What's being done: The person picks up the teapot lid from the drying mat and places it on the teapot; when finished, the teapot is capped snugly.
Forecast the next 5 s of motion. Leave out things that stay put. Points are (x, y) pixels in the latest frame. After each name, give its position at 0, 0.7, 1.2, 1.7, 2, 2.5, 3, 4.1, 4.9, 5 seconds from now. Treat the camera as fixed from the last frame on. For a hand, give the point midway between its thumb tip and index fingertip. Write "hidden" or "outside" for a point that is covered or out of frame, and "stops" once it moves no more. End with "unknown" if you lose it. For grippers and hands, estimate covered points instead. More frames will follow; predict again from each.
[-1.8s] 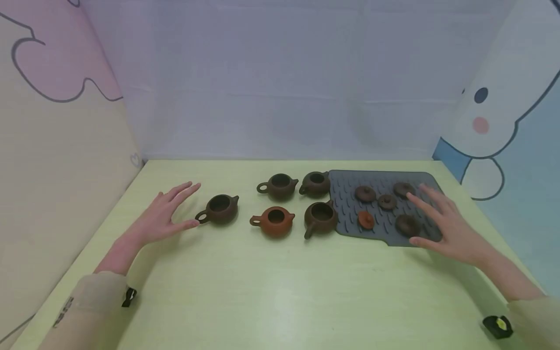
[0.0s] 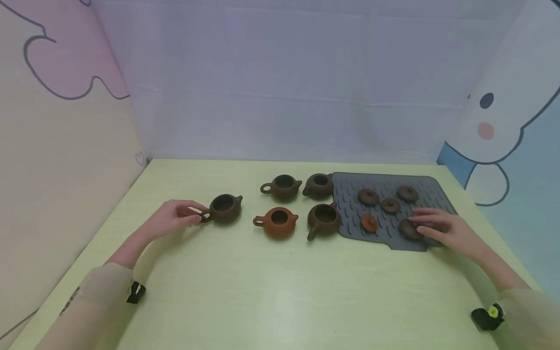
large dark brown teapot lid: (411, 228) (407, 227) (394, 216) (367, 217) (352, 217) (324, 214) (299, 210) (248, 204) (229, 198) (228, 198)
right hand: (411, 225) (407, 221) (394, 214) (368, 212) (351, 211) (329, 209) (299, 206) (248, 201) (228, 195) (226, 194)

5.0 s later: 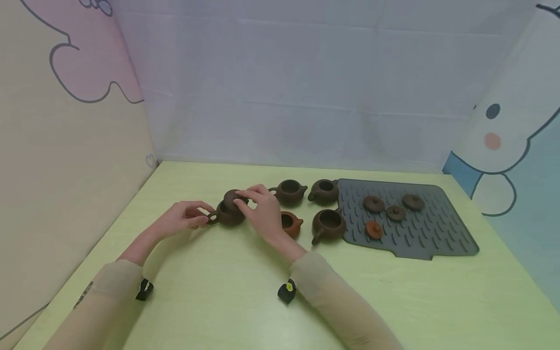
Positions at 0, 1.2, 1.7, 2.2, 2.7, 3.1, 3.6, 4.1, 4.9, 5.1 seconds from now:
left hand: (210, 216) (210, 217) (209, 217) (210, 217) (209, 217) (210, 213) (207, 200) (229, 205) (253, 215) (256, 219)
right hand: (233, 197) (225, 201) (226, 199) (233, 202) (246, 209) (259, 212) (286, 211) (305, 213) (342, 214) (351, 215)

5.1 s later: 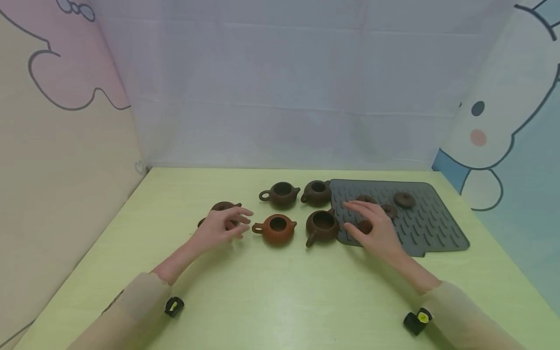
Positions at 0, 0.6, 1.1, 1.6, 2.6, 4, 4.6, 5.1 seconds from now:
orange-red teapot lid: (364, 227) (364, 227) (367, 229) (368, 229) (367, 223) (329, 220) (302, 219) (283, 220)
right hand: (344, 216) (363, 222) (371, 228) (370, 229) (369, 223) (332, 220) (304, 218) (285, 219)

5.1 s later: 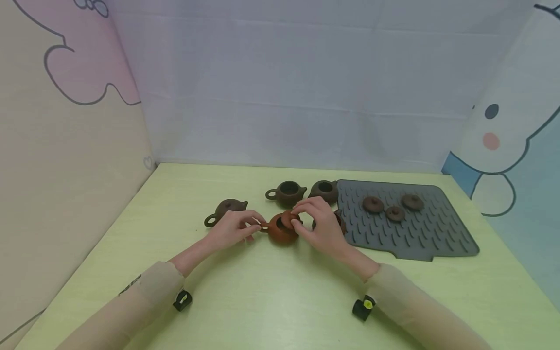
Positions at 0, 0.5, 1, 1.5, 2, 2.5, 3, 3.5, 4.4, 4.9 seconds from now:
right hand: (291, 218) (284, 218) (283, 219) (283, 220) (284, 217) (302, 210) (331, 200) (358, 193) (376, 196) (376, 200)

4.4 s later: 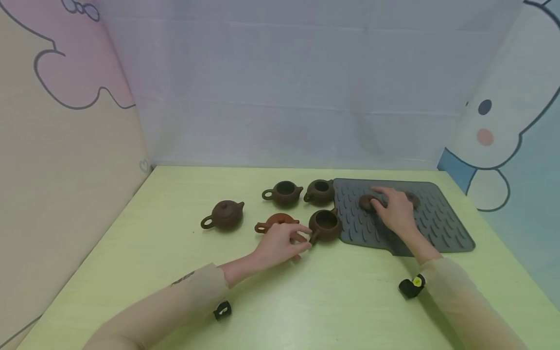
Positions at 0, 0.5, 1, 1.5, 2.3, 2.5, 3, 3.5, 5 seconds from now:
medium dark brown teapot lid: (368, 202) (369, 202) (366, 200) (353, 198) (331, 208) (327, 213) (325, 218) stops
right hand: (372, 194) (372, 198) (367, 195) (355, 194) (332, 204) (329, 208) (327, 213) stops

